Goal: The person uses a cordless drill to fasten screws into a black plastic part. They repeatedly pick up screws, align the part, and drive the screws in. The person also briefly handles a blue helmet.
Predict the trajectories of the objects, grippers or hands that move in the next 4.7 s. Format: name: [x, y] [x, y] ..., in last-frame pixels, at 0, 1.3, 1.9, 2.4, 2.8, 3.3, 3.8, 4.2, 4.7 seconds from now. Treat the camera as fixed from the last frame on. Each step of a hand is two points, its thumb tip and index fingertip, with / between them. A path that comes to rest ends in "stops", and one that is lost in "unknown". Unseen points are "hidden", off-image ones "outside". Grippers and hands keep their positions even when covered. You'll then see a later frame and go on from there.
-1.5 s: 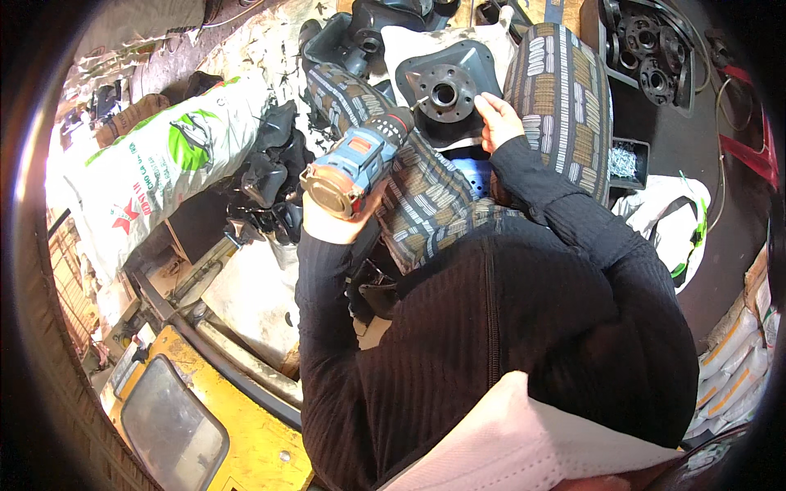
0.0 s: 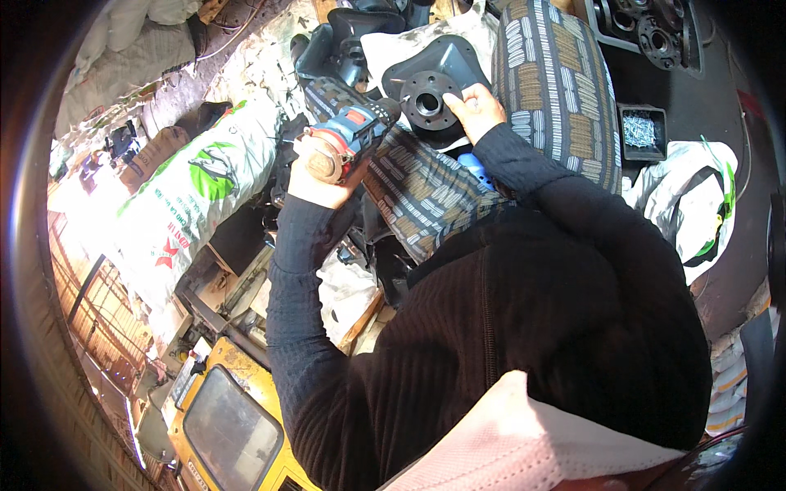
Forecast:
blue and red cordless drill: [348, 137] [413, 230] [388, 218] [393, 223] [402, 217] [375, 178] [362, 154] [383, 182] [336, 134]
handful of small silver screws: hidden [493, 128] [487, 162] [474, 153] [466, 155] hidden hidden hidden hidden
left hand: [357, 166]/[348, 136] [433, 252]/[425, 228] [412, 237]/[403, 215] [413, 235]/[406, 216] [406, 228]/[398, 198] [386, 200]/[375, 170] [357, 183]/[367, 157] [375, 202]/[374, 166] [352, 171]/[344, 151]
right hand: [443, 99]/[461, 103] [485, 100]/[469, 96] [459, 142]/[445, 142] [451, 128]/[430, 137] [447, 130]/[430, 135] [457, 117]/[455, 125] [453, 125]/[457, 133] [452, 127]/[456, 134] [454, 120]/[461, 130]

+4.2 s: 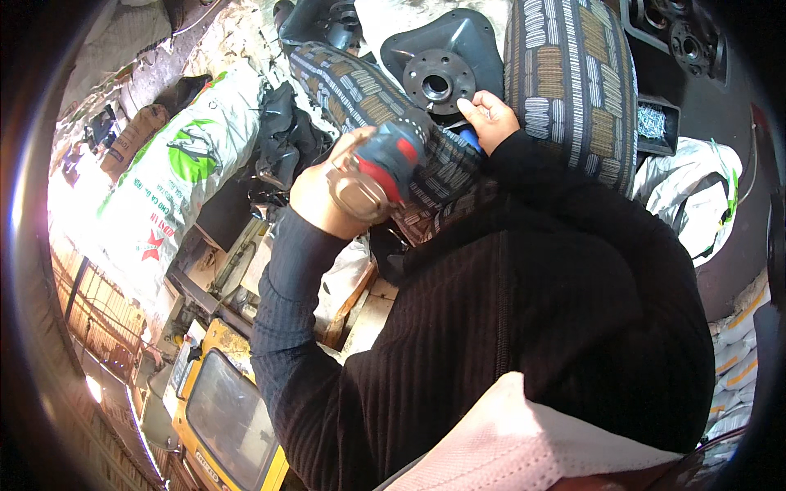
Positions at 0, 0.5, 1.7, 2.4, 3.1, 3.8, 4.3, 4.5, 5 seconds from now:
blue and red cordless drill: [383, 166] [329, 112] [343, 174] [347, 170] [345, 135] [356, 103] [375, 93] [386, 107] [365, 133]
black plastic base with flange fitted: [441, 70] [439, 68] [441, 59] [440, 59] [436, 55] [436, 56] [438, 48] [433, 46] [440, 59]
left hand: [375, 187]/[373, 148] [349, 155]/[339, 131] [360, 191]/[360, 177] [372, 192]/[364, 169] [367, 155]/[358, 140] [372, 134]/[364, 101] [364, 128]/[363, 102] [380, 143]/[376, 106] [393, 161]/[379, 132]
right hand: [459, 103]/[462, 110] [462, 96]/[467, 106] [454, 98]/[467, 105] [468, 71]/[473, 71] [451, 29]/[450, 41] [448, 29]/[444, 43] [457, 40]/[445, 47] [460, 40]/[451, 32] [496, 36]/[477, 28]

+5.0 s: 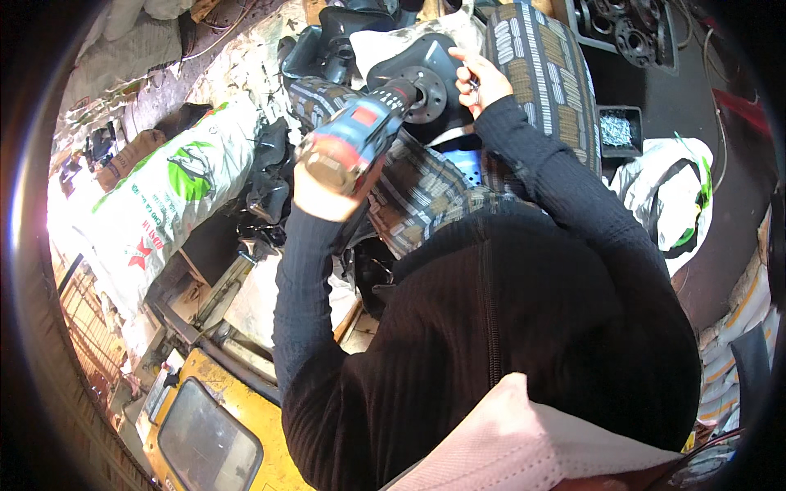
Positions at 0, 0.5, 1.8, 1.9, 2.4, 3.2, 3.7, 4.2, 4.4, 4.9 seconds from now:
blue and red cordless drill: [356, 133] [404, 199] [386, 191] [382, 183] [381, 151] [399, 145] [395, 206] [387, 219] stops
handful of small silver screws: [474, 83] [479, 126] hidden hidden hidden hidden [470, 149] [465, 153] [461, 152] [455, 153]
left hand: [379, 159]/[368, 132] [421, 217]/[413, 192] [400, 208]/[393, 180] [397, 203]/[389, 177] [393, 184]/[372, 159] [390, 165]/[402, 136] [416, 226]/[412, 201] [412, 231]/[405, 214] [402, 227]/[396, 213] [391, 235]/[385, 205]
right hand: [467, 60]/[451, 55] [457, 108]/[444, 82] [465, 114]/[454, 111] [462, 113]/[452, 111] [436, 111]/[437, 112] [428, 122]/[426, 130] [458, 123]/[439, 117] [446, 136]/[425, 124] [443, 134]/[424, 123] [436, 130]/[418, 124]

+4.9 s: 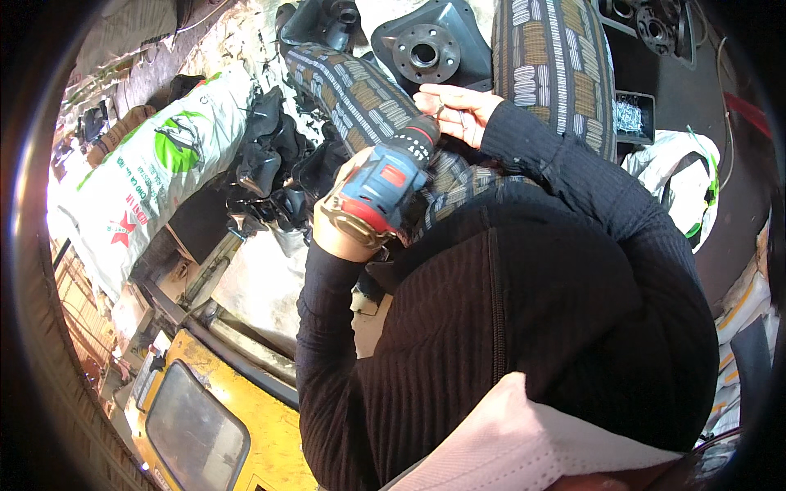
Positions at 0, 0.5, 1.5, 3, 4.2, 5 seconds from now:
blue and red cordless drill: [383, 184] [382, 186] [362, 124] [423, 198] stops
left hand: [393, 202]/[387, 168] [397, 203]/[386, 161] [369, 149]/[376, 113] [375, 213]/[375, 175] [555, 141]/[595, 138] [460, 16]/[469, 0]
right hand: [446, 94]/[425, 88] [441, 95]/[420, 93] [442, 76]/[445, 93] outside [619, 193]/[633, 175] [663, 349]/[658, 359]

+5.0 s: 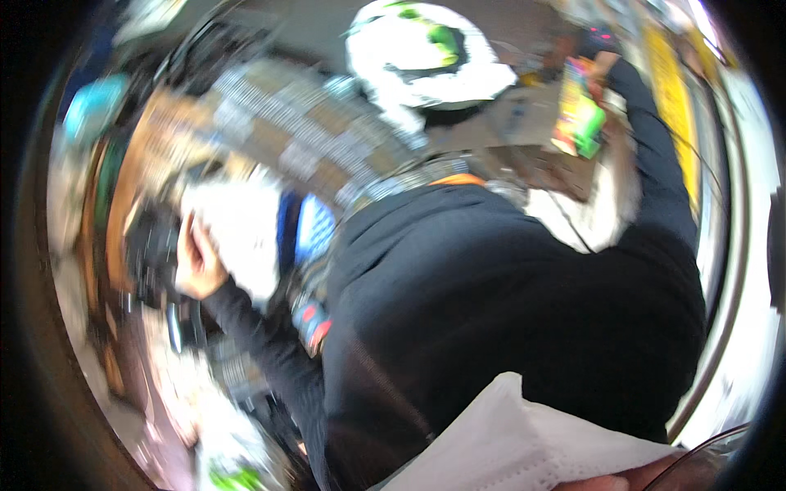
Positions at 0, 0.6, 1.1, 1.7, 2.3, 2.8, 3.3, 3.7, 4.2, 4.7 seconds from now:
blue and red cordless drill: [311, 319] [311, 319] [311, 319] [311, 319] [311, 319] [311, 319] [311, 319] [311, 319] [296, 377] [278, 356]
black square plastic base: hidden [340, 361] [342, 364] [201, 298] [228, 243] [228, 251] [232, 248] [222, 261] stops
black round flange with holes: hidden hidden hidden [249, 55] [248, 52] [210, 221] [223, 244] [215, 258] stops
handful of small silver screws: hidden hidden hidden hidden hidden hidden hidden [262, 200] [267, 225] [258, 238]
left hand: [196, 230]/[186, 218] [347, 355]/[334, 366] [362, 350]/[351, 348] [186, 351]/[191, 349] [226, 268]/[208, 275] [219, 260]/[201, 263] [226, 261]/[217, 264] [322, 337]/[288, 327] [321, 355]/[276, 369] [296, 338]/[273, 334]
right hand: [575, 72]/[586, 79] [335, 408]/[299, 398] [257, 343]/[222, 344] [256, 47]/[259, 39] [263, 64]/[255, 51] [203, 179]/[229, 161] [218, 207]/[223, 210] [231, 211]/[221, 221] [232, 235]/[230, 250] [225, 240]/[225, 260]

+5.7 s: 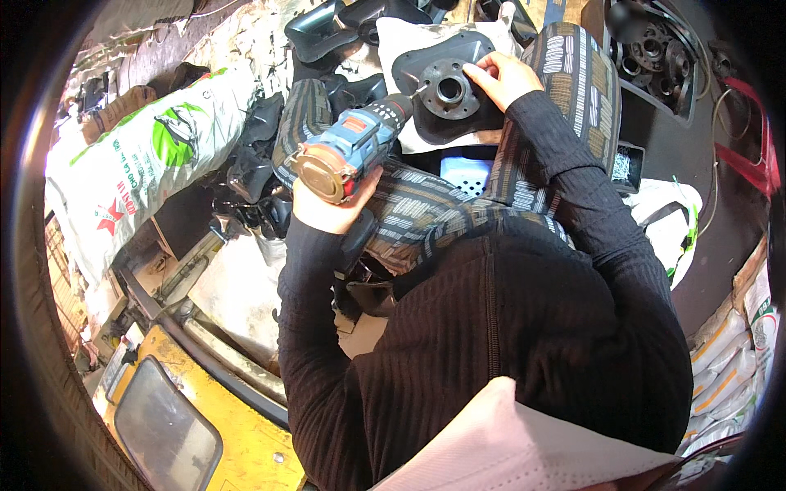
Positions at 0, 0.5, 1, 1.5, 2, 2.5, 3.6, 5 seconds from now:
blue and red cordless drill: [350, 147] [335, 120] [342, 113] [346, 107] [364, 113] [368, 163] [383, 203] [411, 68]
black round flange with holes: [450, 90] [434, 92] [434, 90] [442, 94] [445, 95] [452, 91] [452, 91] [440, 100]
left hand: [366, 173]/[345, 142] [363, 154]/[336, 121] [364, 145]/[348, 128] [348, 142]/[348, 107] [364, 128]/[358, 114] [397, 189]/[394, 161] [392, 233]/[396, 210] [399, 120]/[396, 81]
right hand: [471, 70]/[484, 66] [456, 72]/[458, 74] [449, 70]/[456, 74] [456, 87]/[472, 84] [458, 90]/[475, 85] [493, 87]/[478, 66] [504, 158]/[446, 109] [459, 88]/[457, 84]

